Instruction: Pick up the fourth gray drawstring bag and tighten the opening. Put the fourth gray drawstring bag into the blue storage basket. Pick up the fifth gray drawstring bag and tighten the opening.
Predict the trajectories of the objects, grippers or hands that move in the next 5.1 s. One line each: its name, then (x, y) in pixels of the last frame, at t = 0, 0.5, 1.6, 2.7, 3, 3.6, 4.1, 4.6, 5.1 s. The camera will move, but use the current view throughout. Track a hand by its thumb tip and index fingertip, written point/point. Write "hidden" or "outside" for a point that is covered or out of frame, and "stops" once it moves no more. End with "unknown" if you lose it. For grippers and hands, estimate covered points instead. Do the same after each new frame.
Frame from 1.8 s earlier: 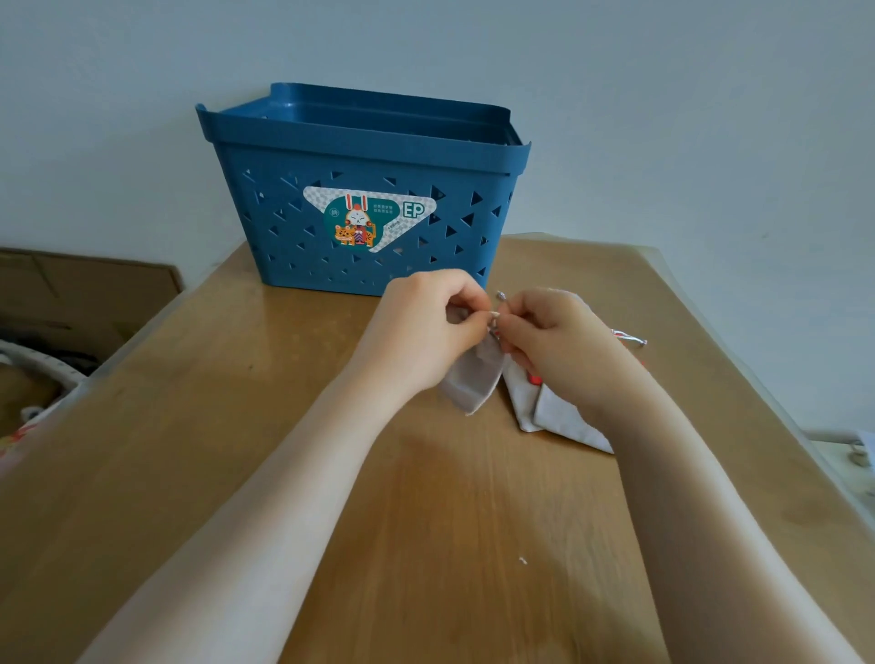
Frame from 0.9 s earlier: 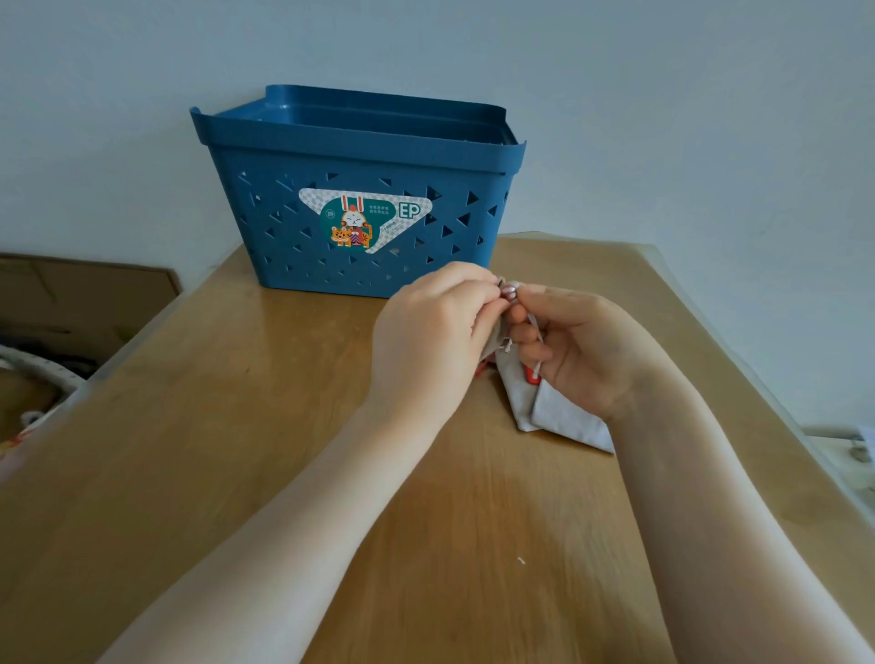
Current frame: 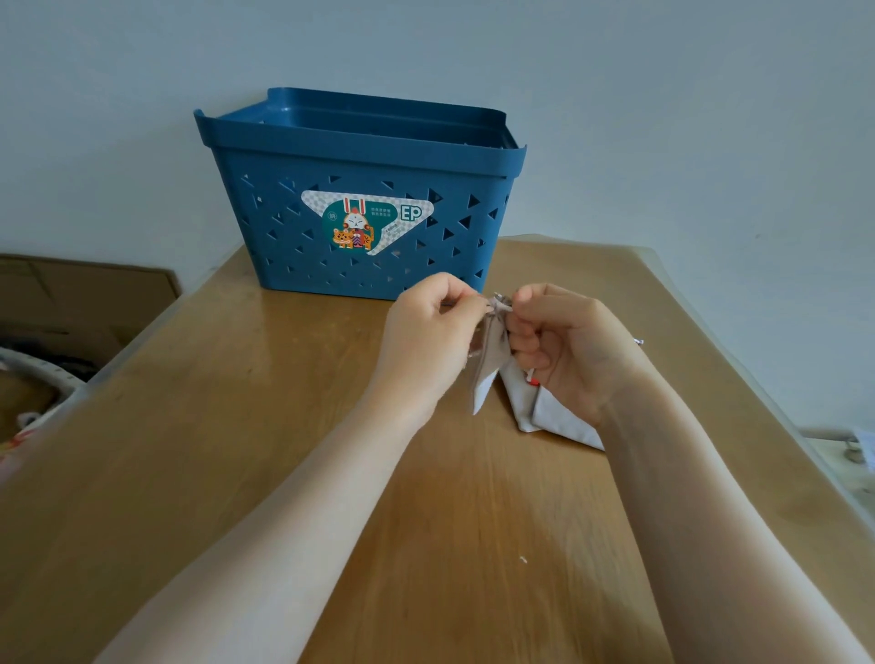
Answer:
light gray drawstring bag: (489, 356) (515, 360) (501, 301) hidden hidden hidden hidden hidden hidden
light gray drawstring bag: (563, 415) (563, 415) (563, 415) (563, 415) (561, 395) (517, 374) (476, 385) (484, 354) (487, 348)
left hand: (474, 299)/(484, 316) (465, 302)/(488, 303) (471, 276)/(494, 267) (485, 269)/(501, 284) (503, 341)/(518, 353) (498, 273)/(489, 296) (438, 289)/(421, 326) (423, 298)/(427, 327) (401, 279)/(409, 302)
right hand: (511, 315)/(522, 312) (504, 300)/(497, 305) (556, 274)/(533, 264) (549, 303)/(540, 307) (579, 363)/(565, 344) (491, 304)/(516, 328) (524, 354)/(502, 349) (585, 293)/(586, 332) (592, 285)/(566, 282)

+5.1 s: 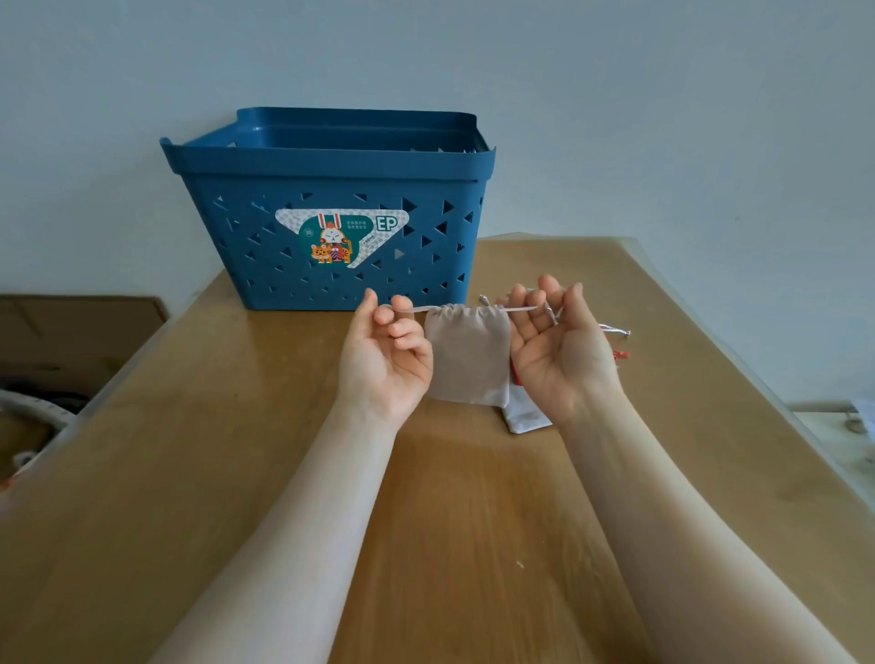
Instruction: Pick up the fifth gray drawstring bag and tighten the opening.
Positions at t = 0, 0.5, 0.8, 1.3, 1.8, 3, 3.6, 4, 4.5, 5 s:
light gray drawstring bag: (468, 355) (484, 351) (444, 382) (456, 365) (470, 376) (474, 394) (474, 384) (462, 398) (492, 403) (471, 401)
left hand: (379, 291)/(387, 314) (369, 298)/(374, 314) (364, 275)/(364, 300) (451, 320)/(456, 289) (467, 298)/(483, 314) (475, 322)/(480, 369) (468, 332)/(474, 354) (475, 361)/(481, 370) (469, 331)/(477, 337) (473, 318)/(492, 295)
right hand: (570, 281)/(542, 282) (584, 276)/(568, 291) (459, 309)/(464, 359) (477, 302)/(464, 329) (502, 295)/(476, 299) (488, 335)/(471, 333) (502, 314)/(480, 319) (462, 356)/(460, 363) (479, 342)/(484, 357) (476, 332)/(465, 336)

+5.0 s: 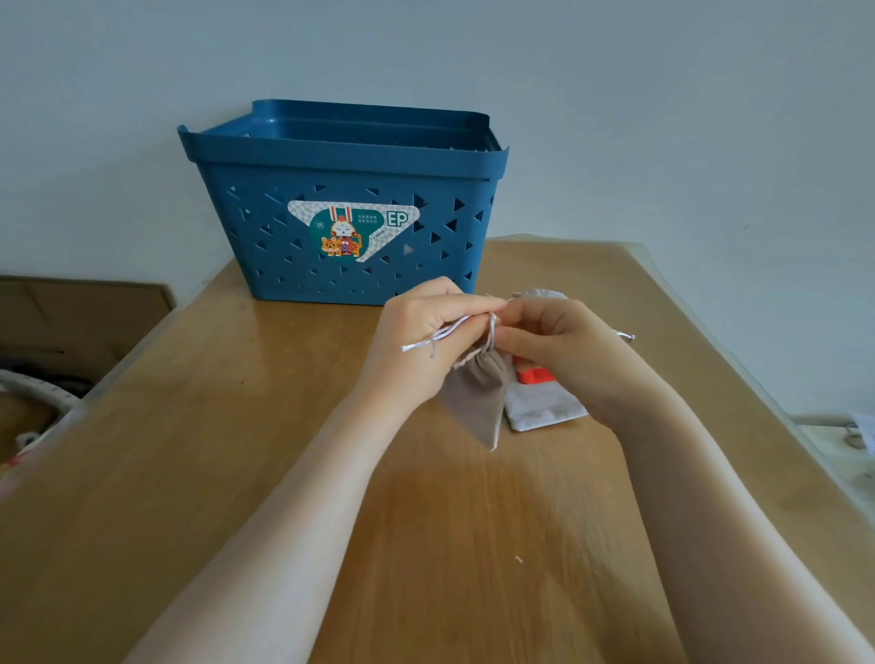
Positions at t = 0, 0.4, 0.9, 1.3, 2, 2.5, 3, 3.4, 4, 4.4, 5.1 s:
light gray drawstring bag: (477, 394) (485, 402) (495, 362) (498, 366) (453, 416) (478, 395) (487, 366) (464, 403) (463, 400) (465, 371) (479, 378)
left hand: (482, 314)/(501, 293) (489, 325)/(511, 317) (452, 277)/(484, 284) (437, 288)/(469, 297) (469, 278)/(467, 267) (497, 327)/(503, 339) (479, 300)/(462, 327) (494, 311)/(470, 335) (499, 302)/(477, 343) (472, 287)/(461, 326) (503, 320)/(507, 329)
right hand: (484, 328)/(473, 331) (520, 324)/(521, 345) (547, 255)/(550, 293) (565, 263)/(551, 287) (452, 334)/(447, 355) (498, 297)/(478, 311) (516, 279)/(505, 268) (492, 290)/(483, 276) (506, 279)/(489, 237) (503, 289)/(496, 279) (498, 302)/(491, 315)

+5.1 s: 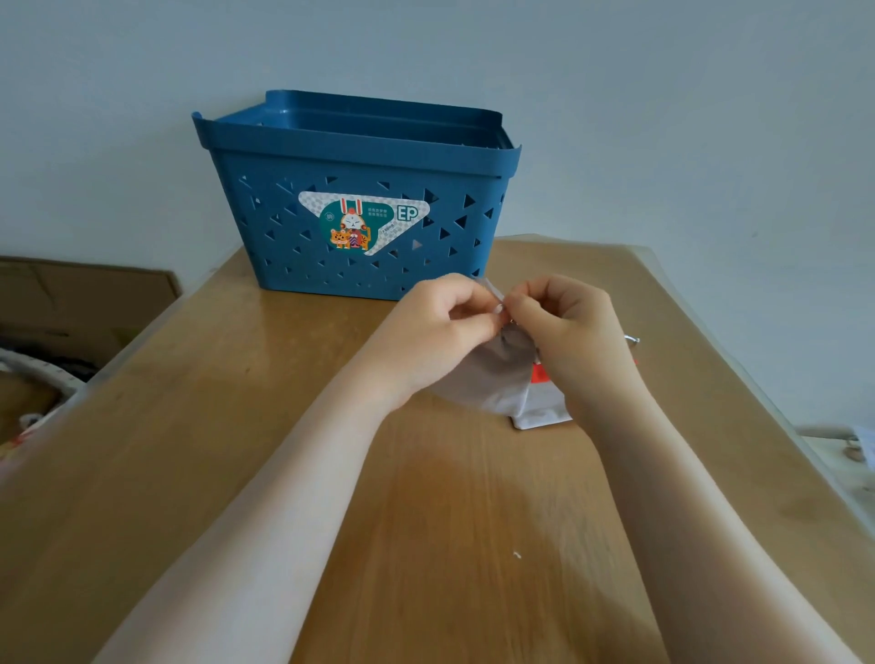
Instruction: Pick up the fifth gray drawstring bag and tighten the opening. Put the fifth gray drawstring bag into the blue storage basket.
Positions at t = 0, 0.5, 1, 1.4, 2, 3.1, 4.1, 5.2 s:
light gray drawstring bag: (485, 374) (479, 372) (470, 356) (484, 348) (502, 319) (525, 336) (508, 337) (475, 220)
left hand: (511, 317)/(515, 327) (486, 291)/(495, 301) (472, 293)/(484, 294) (486, 290)/(493, 280) (525, 289)/(513, 275) (503, 313)/(495, 344) (499, 267)/(514, 322) (461, 243)/(470, 196)
right hand: (506, 299)/(500, 312) (501, 294)/(484, 292) (494, 300)/(493, 309) (502, 307)/(494, 314) (519, 286)/(513, 300) (549, 301)/(574, 295) (539, 287)/(526, 259) (548, 253)/(542, 250)

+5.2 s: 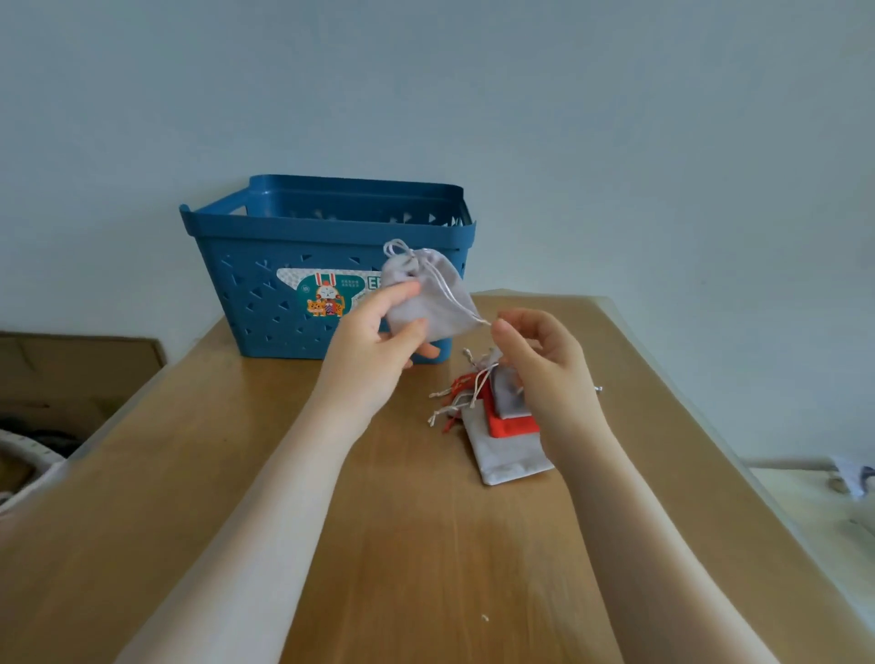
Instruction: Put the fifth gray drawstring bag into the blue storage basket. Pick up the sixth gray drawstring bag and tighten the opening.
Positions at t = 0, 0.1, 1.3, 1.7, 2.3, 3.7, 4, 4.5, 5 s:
light gray drawstring bag: (429, 294) (422, 258) hidden hidden hidden hidden hidden hidden hidden
small dark gray drawstring bag: (510, 392) (510, 392) (509, 387) (474, 365) (430, 381) (433, 392) (425, 396) (433, 413) (462, 433)
left hand: (418, 314)/(424, 274) (416, 283)/(412, 239) (426, 359)/(441, 368) (454, 357)/(455, 324) (418, 355)/(418, 369) (415, 323)/(421, 359) (425, 344)/(445, 341) (416, 349)/(438, 349) (458, 377)/(476, 386)
right hand: (495, 320)/(491, 317) (486, 313)/(484, 311) (517, 382)/(514, 356) (478, 359)/(473, 343) (465, 345)/(471, 380) (460, 344)/(455, 386) (463, 342)/(461, 368) (474, 345)/(471, 371) (448, 342)/(453, 379)

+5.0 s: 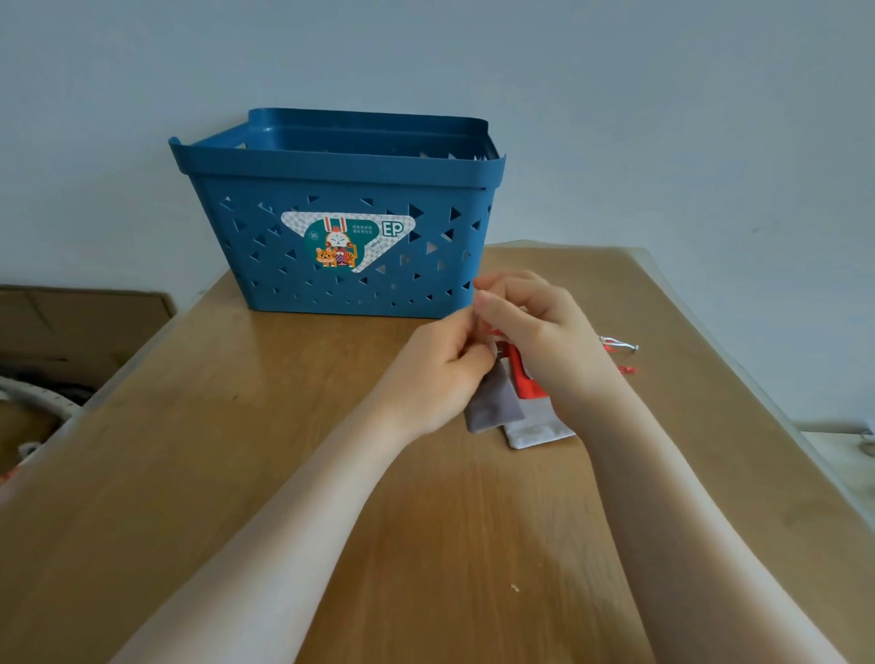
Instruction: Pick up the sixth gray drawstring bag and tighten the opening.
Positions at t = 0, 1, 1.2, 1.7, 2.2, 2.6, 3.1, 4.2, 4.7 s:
small dark gray drawstring bag: (494, 398) (477, 341) (481, 363) (479, 383) (496, 383) (462, 342) (474, 335) (458, 368) (458, 375)
left hand: (486, 335)/(508, 345) (473, 313)/(496, 322) (468, 321)/(481, 316) (449, 309)/(452, 317) (466, 304)/(473, 312) (424, 286)/(449, 285) (431, 292)/(441, 297) (474, 308)/(489, 321) (468, 310)/(459, 337)
right hand: (476, 294)/(482, 337) (478, 328)/(459, 321) (469, 329)/(461, 324) (457, 340)/(460, 352) (483, 313)/(459, 318) (509, 300)/(510, 310) (486, 288)/(474, 292) (486, 292)/(469, 306) (499, 280)/(475, 258)

